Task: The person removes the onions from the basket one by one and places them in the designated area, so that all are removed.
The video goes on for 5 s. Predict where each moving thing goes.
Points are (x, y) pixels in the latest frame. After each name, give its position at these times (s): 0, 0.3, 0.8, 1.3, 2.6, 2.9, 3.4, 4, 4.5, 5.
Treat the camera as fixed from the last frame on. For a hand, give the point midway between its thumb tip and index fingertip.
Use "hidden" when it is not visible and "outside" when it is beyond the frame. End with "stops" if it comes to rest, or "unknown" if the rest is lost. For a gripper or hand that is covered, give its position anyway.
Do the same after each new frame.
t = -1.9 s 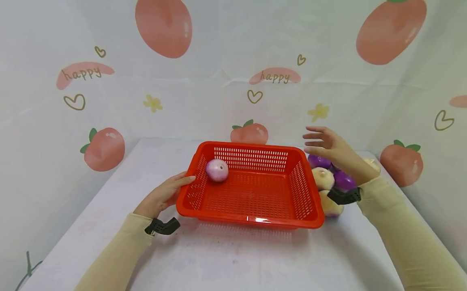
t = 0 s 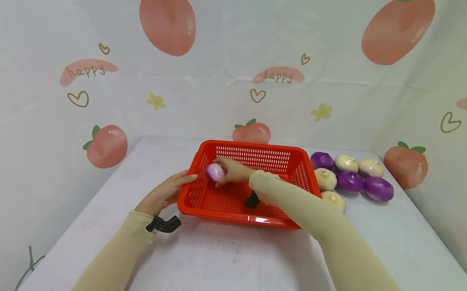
purple onion with a pale end: (215, 172) (219, 160) (259, 123) (311, 126) (367, 184) (363, 195) (366, 202) (363, 205) stops
right hand: (211, 174) (214, 162) (257, 123) (309, 124) (368, 183) (362, 192) (369, 199) (367, 204) stops

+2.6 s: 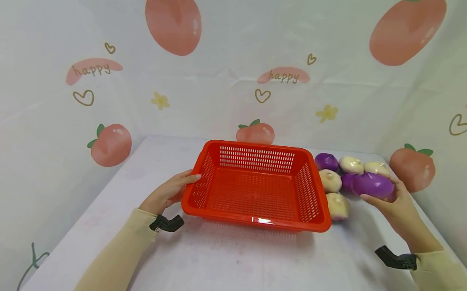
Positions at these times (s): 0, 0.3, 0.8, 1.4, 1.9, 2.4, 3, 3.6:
purple onion with a pale end: (373, 186) (369, 197) (371, 204) (369, 207) stops
right hand: (374, 185) (368, 194) (375, 202) (372, 206) (369, 206) stops

